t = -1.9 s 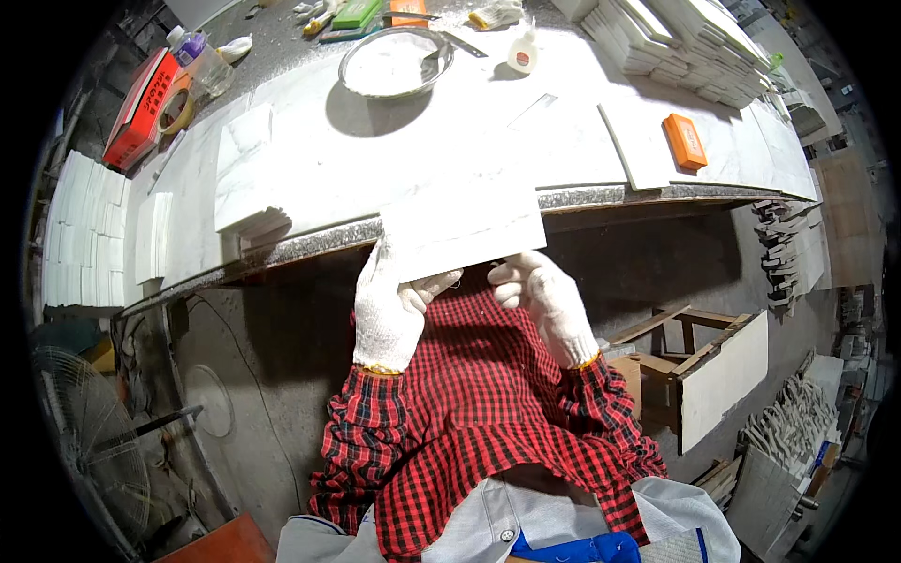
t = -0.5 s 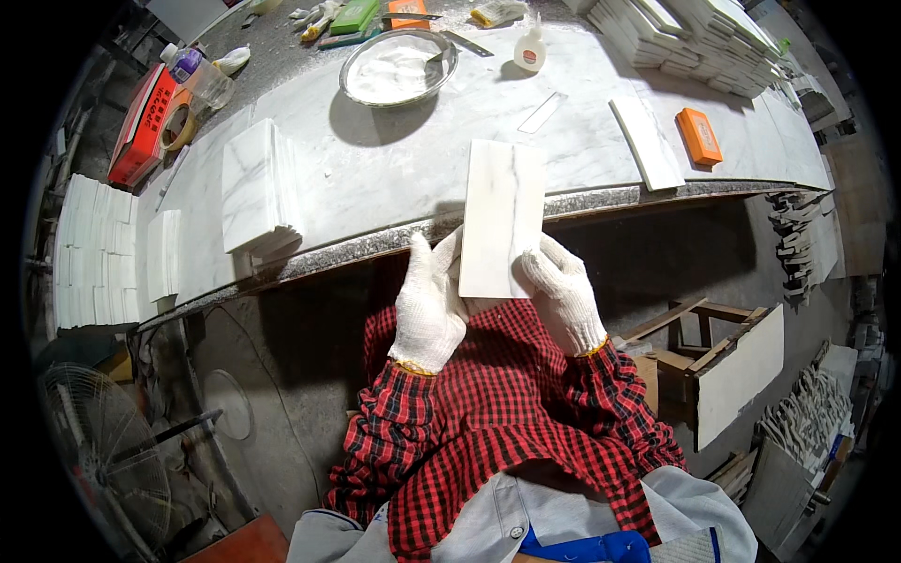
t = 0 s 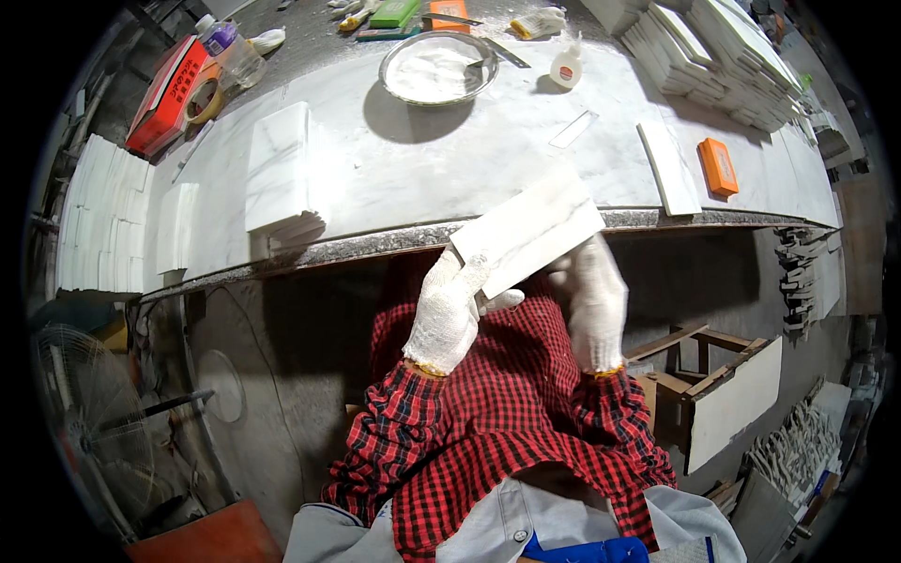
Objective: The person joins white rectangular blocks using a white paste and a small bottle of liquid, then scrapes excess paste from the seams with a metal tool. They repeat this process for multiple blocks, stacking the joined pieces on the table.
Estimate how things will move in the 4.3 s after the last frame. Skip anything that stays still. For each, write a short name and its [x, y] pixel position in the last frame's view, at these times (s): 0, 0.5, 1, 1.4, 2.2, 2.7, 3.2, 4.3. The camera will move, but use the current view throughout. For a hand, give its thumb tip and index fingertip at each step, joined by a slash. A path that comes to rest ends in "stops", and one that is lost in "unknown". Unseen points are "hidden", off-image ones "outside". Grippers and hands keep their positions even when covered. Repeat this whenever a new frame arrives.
white marble tile: [528, 232] [506, 245] [532, 237] [506, 200] [507, 205] [507, 208] [485, 211] [549, 240]
orange sanding pad: [718, 166] [718, 166] [718, 166] [716, 161] [466, 143] [578, 135] [531, 146] [639, 139]
left hand: [481, 253]/[490, 227] [500, 269]/[501, 234] [493, 265]/[492, 226] [461, 193]/[470, 185] [475, 213]/[461, 187] [477, 207]/[469, 193] [469, 209]/[463, 193] [514, 238]/[511, 191]
right hand: [585, 246]/[575, 230] [487, 307]/[505, 215] [630, 211]/[661, 176] [696, 167]/[715, 153] [465, 191]/[466, 132] [565, 169]/[568, 124] [516, 182]/[526, 141] [537, 202]/[530, 194]

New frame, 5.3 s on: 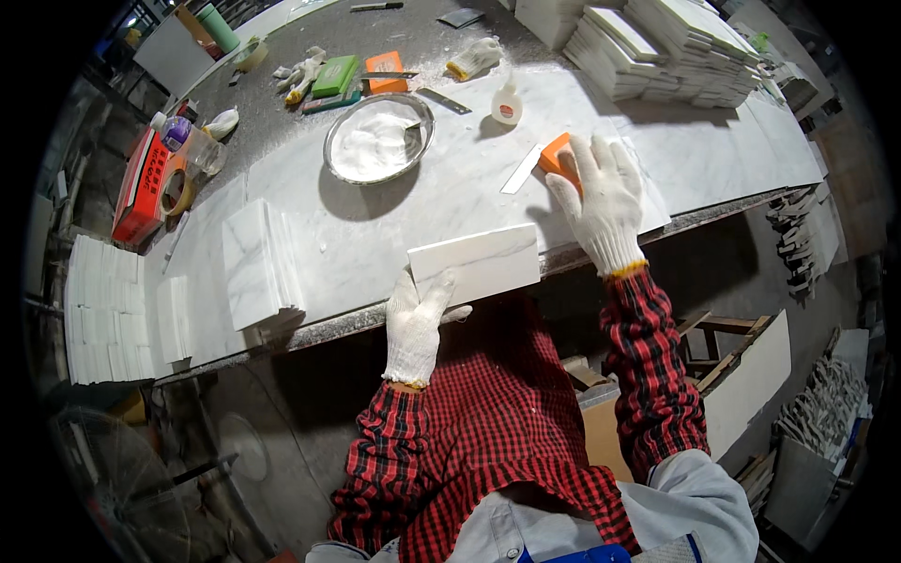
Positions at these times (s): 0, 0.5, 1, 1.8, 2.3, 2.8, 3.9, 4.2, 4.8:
white marble tile: [474, 263] [520, 248] [470, 261] [468, 280] [476, 276] [463, 296] [446, 268] [443, 237] [456, 250]
orange sanding pad: [563, 162] [417, 240] [551, 170] [538, 189] stops
left hand: [444, 276]/[437, 261] [422, 282]/[417, 262] [419, 286]/[421, 267] [420, 302]/[421, 274] [420, 298]/[426, 272] [466, 296]/[467, 275] [382, 246]/[420, 227] [355, 237]/[443, 215] [389, 242]/[425, 217]
right hand: [552, 183]/[570, 146] [426, 275]/[426, 234] [549, 182]/[563, 155] [518, 303]/[554, 240] [522, 309]/[560, 231] [505, 223]/[497, 184] [491, 227]/[508, 160] [442, 322]/[475, 217] [486, 272]/[521, 203]

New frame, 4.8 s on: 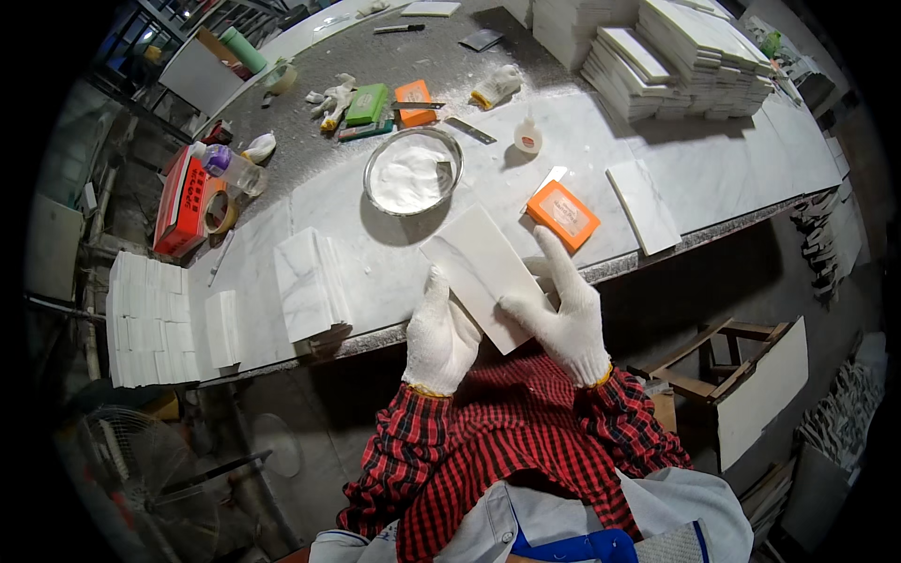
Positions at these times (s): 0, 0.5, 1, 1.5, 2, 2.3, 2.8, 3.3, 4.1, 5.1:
white marble tile: [486, 276] [510, 262] [631, 243] [644, 194] [638, 194] [638, 193] [635, 193] [639, 210] stops
left hand: [428, 270]/[459, 245] [462, 264]/[488, 245] [346, 256]/[331, 218] [347, 290]/[312, 254] [342, 292]/[312, 257] [341, 291]/[311, 256] [338, 289]/[309, 256] [326, 287]/[302, 263] [340, 312]/[289, 280] [337, 329]/[264, 309]
right hand: [511, 296]/[542, 234] [516, 323]/[546, 250] [623, 282]/[637, 237] [644, 227]/[665, 190] [633, 229]/[653, 194] [630, 225]/[650, 195] [612, 200]/[630, 160] [605, 168]/[625, 166] [699, 261]/[701, 245] [454, 331]/[447, 318]

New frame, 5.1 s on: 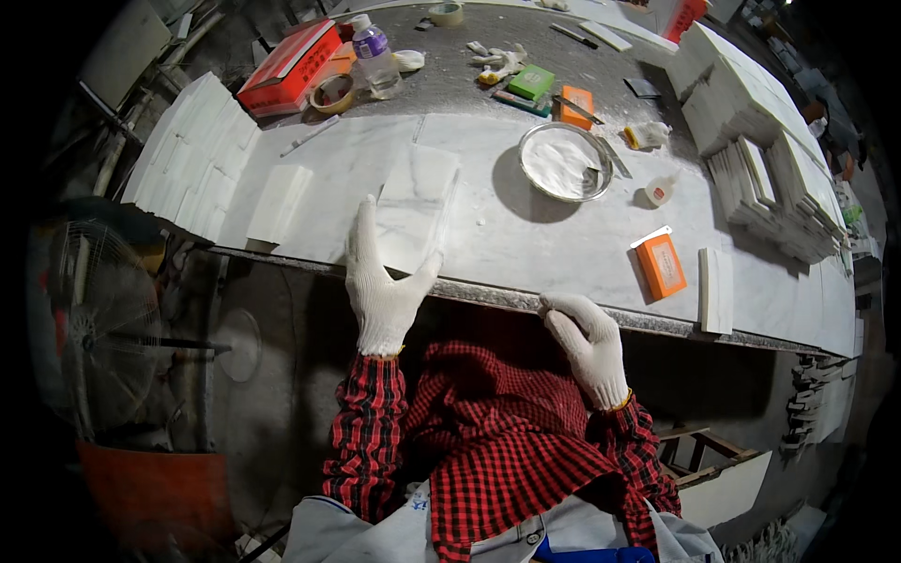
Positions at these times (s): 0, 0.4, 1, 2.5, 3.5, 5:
white marble tile: [414, 210] [558, 289] [566, 321] [564, 311] [578, 327] [572, 358]
left hand: [432, 259]/[369, 200] [541, 355]/[533, 275] [505, 312]/[558, 308] [502, 313]/[538, 293] [518, 309]/[550, 304] [539, 366]/[551, 339]
right hand: [552, 315]/[547, 301] [622, 260]/[589, 261] [613, 288]/[612, 270] [581, 339]/[616, 297] [624, 335]/[618, 315] [592, 376]/[602, 348]

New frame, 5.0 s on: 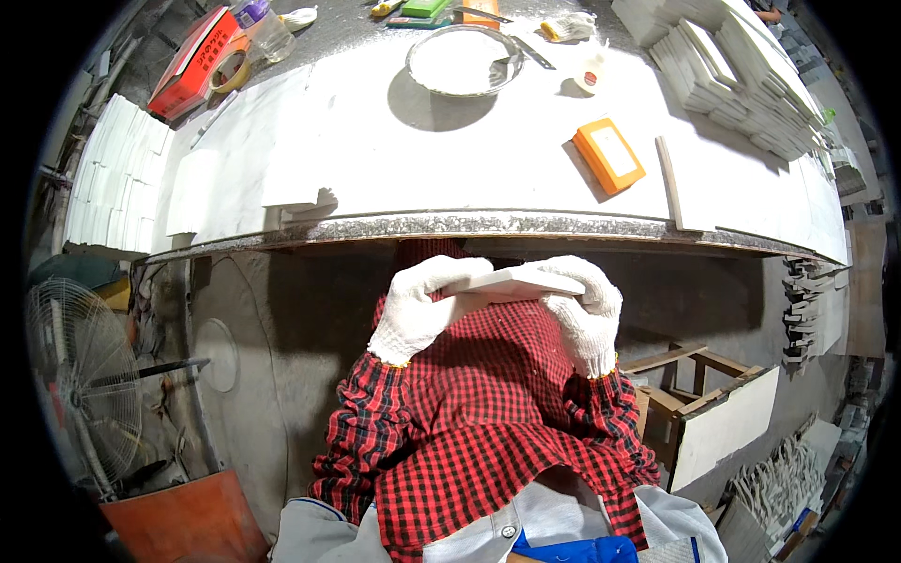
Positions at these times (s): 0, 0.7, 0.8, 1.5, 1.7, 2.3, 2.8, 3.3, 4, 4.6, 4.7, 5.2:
white marble tile: [512, 283] [517, 276] [506, 265] [496, 216] [485, 177] [489, 161] stops
flat metal scraper: [501, 66] [501, 66] [501, 66] [501, 66] [501, 66] [497, 65] [489, 66] [477, 82] [470, 105] stops
left hand: [477, 300]/[484, 265] [503, 334]/[502, 305] [510, 339]/[504, 301] [453, 183]/[455, 159] [445, 143]/[447, 126] [446, 139]/[441, 126] [448, 151]/[434, 125] [449, 151]/[435, 126] [448, 150]/[437, 123] [450, 155]/[434, 122] stops
right hand: [541, 301]/[545, 263] [511, 288]/[506, 238] [513, 273]/[487, 234] [481, 199]/[487, 198] [496, 158]/[504, 163] [519, 70]/[513, 51] [522, 61]/[517, 62] [501, 70]/[500, 80] [505, 91]/[501, 107] [507, 95]/[505, 105] stops

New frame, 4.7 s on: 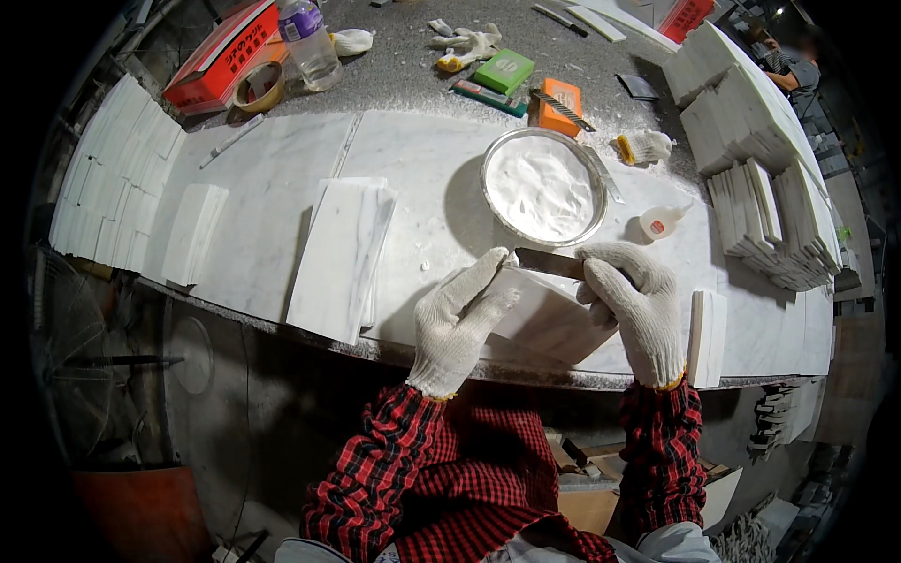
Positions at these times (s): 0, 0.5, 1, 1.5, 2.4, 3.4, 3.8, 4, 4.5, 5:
flat metal scraper: [550, 263] [551, 266] [563, 256] [571, 259] [563, 249] [560, 264] [585, 233] [567, 219] [576, 230] [576, 230]
small glue bottle: [660, 221] [660, 221] [660, 221] [660, 221] [660, 221] [660, 221] [660, 221] [660, 221] [660, 221] [667, 262]
right hand: [592, 262]/[580, 261] [592, 269]/[583, 261] [604, 263]/[598, 253] [610, 273]/[596, 268] [605, 251]/[589, 255] [601, 268]/[593, 260] [625, 245]/[617, 234] [585, 216]/[589, 201] [664, 253]/[692, 234] [669, 276]/[664, 254]

